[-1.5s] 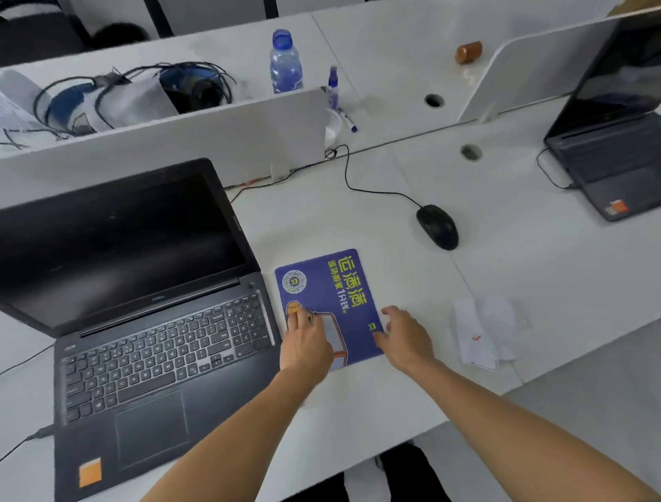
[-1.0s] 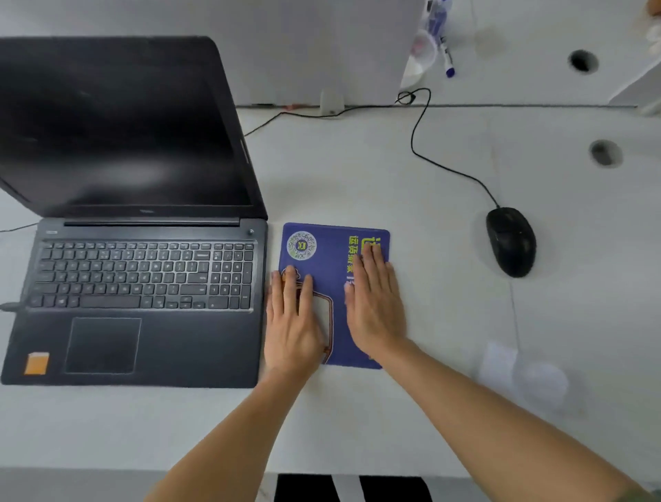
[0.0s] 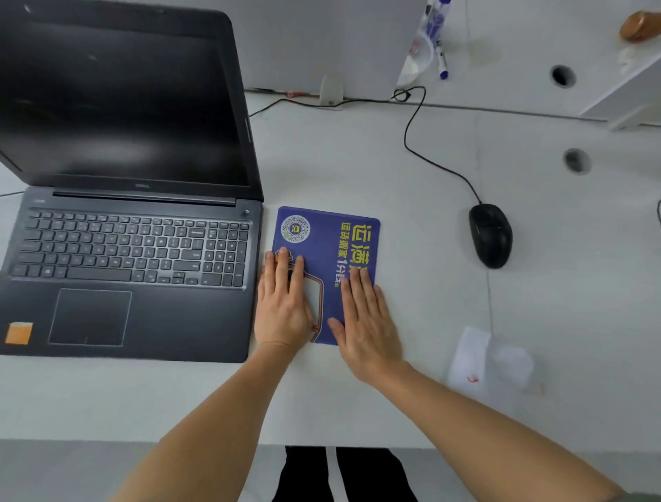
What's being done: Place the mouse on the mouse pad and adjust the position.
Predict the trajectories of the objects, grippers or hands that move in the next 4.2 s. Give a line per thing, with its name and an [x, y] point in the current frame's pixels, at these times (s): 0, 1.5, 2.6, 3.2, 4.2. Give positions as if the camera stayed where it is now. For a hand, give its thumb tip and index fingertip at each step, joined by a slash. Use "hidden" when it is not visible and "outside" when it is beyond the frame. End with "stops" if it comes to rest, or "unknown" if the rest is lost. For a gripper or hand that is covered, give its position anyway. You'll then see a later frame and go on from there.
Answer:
left hand: [305, 291]/[296, 265] [309, 276]/[286, 253] [247, 370]/[248, 336] [217, 393]/[213, 345] [218, 370]/[213, 325]
right hand: [334, 317]/[351, 282] [351, 208]/[360, 182] [337, 230]/[344, 202] [318, 303]/[325, 275] [338, 323]/[350, 300]

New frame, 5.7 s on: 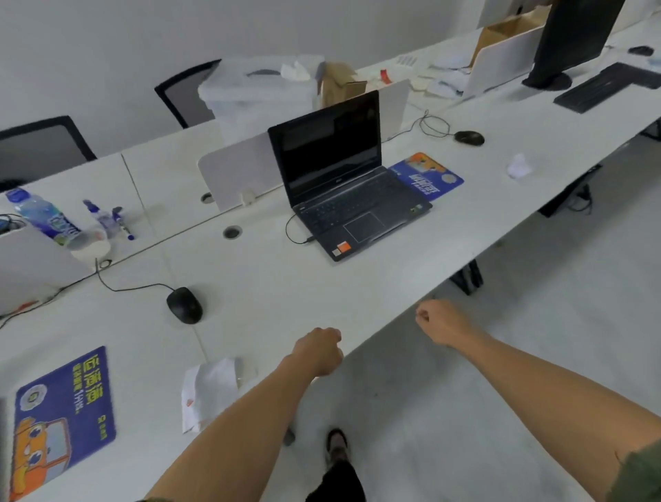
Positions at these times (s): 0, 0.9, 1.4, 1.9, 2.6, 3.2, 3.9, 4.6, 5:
left hand: [335, 347]/[338, 336] [439, 215]/[434, 217] [460, 196]/[451, 198] [437, 190]/[420, 178] [435, 184]/[419, 177] [435, 181]/[416, 181] [483, 188]/[460, 187] [436, 181]/[414, 188] [435, 185]/[415, 190]
right hand: [419, 314]/[421, 319] [503, 208]/[498, 210] [483, 172]/[476, 171] [440, 176]/[434, 164] [434, 173]/[425, 172] [415, 156]/[405, 154] [415, 154]/[406, 154] [414, 155]/[405, 153] [379, 167]/[370, 158]

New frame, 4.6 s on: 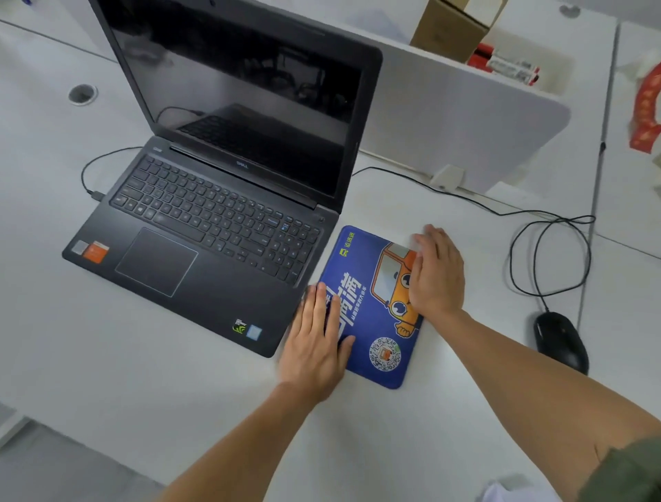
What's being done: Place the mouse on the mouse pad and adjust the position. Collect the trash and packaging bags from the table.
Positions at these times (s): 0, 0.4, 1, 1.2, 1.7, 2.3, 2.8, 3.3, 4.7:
left hand: [355, 334]/[332, 298] [352, 334]/[332, 300] [354, 331]/[331, 297] [373, 274]/[353, 234] [366, 301]/[347, 261] [335, 426]/[327, 383] outside outside outside
right hand: [421, 256]/[418, 237] [355, 210]/[361, 184] [431, 250]/[438, 223] [432, 249]/[438, 222] [432, 248]/[439, 219] [443, 352]/[446, 331] outside outside outside

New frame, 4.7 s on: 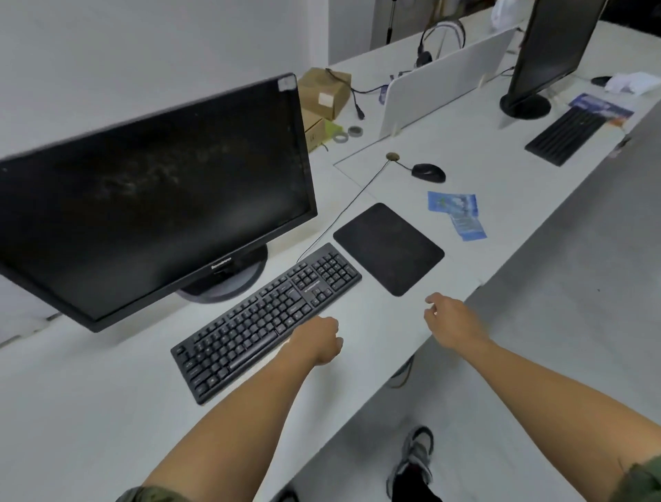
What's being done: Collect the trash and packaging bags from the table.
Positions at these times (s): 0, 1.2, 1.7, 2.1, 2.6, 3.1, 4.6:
left hand: [338, 336]/[332, 329] [380, 257]/[364, 259] [378, 254]/[363, 255] [383, 269]/[365, 267] [382, 277]/[364, 268] [382, 275]/[364, 269] [402, 323]/[372, 318]
right hand: [432, 308]/[429, 298] [373, 214]/[368, 207] [378, 220]/[371, 213] [406, 234]/[394, 229] [343, 246]/[328, 240] [380, 216]/[371, 209] [377, 280]/[364, 269]

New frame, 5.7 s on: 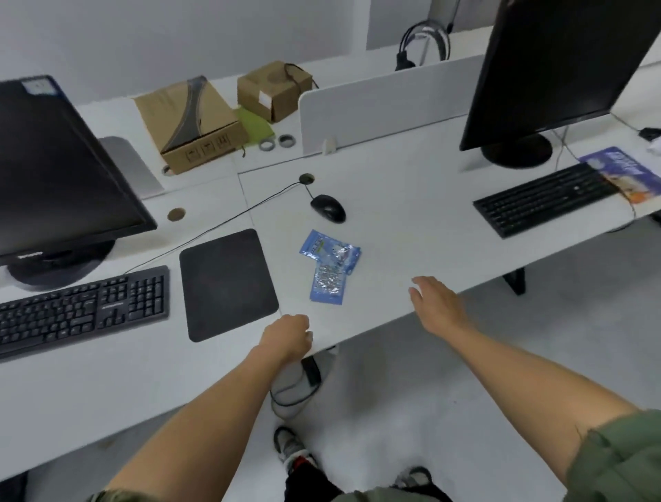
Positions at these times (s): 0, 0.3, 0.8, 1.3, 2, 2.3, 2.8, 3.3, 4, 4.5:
left hand: [309, 329]/[304, 325] [425, 326]/[418, 326] [536, 266]/[526, 263] [600, 203]/[587, 204] [649, 192]/[633, 191] [641, 185]/[625, 180] [619, 184]/[597, 163] [619, 187]/[591, 163] [619, 184]/[600, 167] [619, 185]/[598, 171]
right hand: [414, 288]/[416, 280] [539, 298]/[535, 301] [633, 264]/[624, 265] outside outside outside/[653, 177] [627, 180]/[622, 160] [600, 144]/[587, 139] [642, 173]/[627, 166] [575, 146]/[570, 134]

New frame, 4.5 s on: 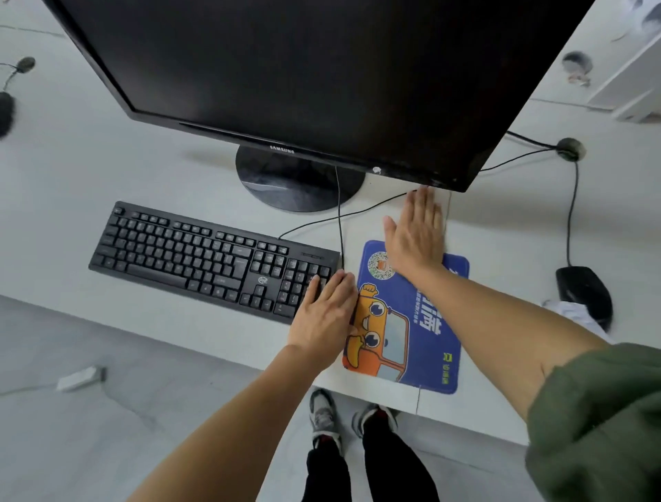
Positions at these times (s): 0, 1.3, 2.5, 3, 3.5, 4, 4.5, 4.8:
black wired mouse: [585, 295] [585, 295] [585, 295] [585, 295] [585, 295] [583, 296] [518, 257] [417, 305]
left hand: [357, 320]/[358, 277] [382, 331]/[366, 294] [277, 357]/[285, 310] [299, 381]/[304, 351] [327, 377]/[329, 351] [400, 362]/[396, 319] [386, 349]/[390, 323] [346, 341]/[354, 304]
right hand: [388, 216]/[417, 191] [450, 249]/[461, 230] [409, 351]/[423, 331] [411, 341]/[439, 321] [492, 326]/[513, 306] [569, 296]/[604, 286] [502, 243]/[525, 239] [393, 291]/[425, 279]

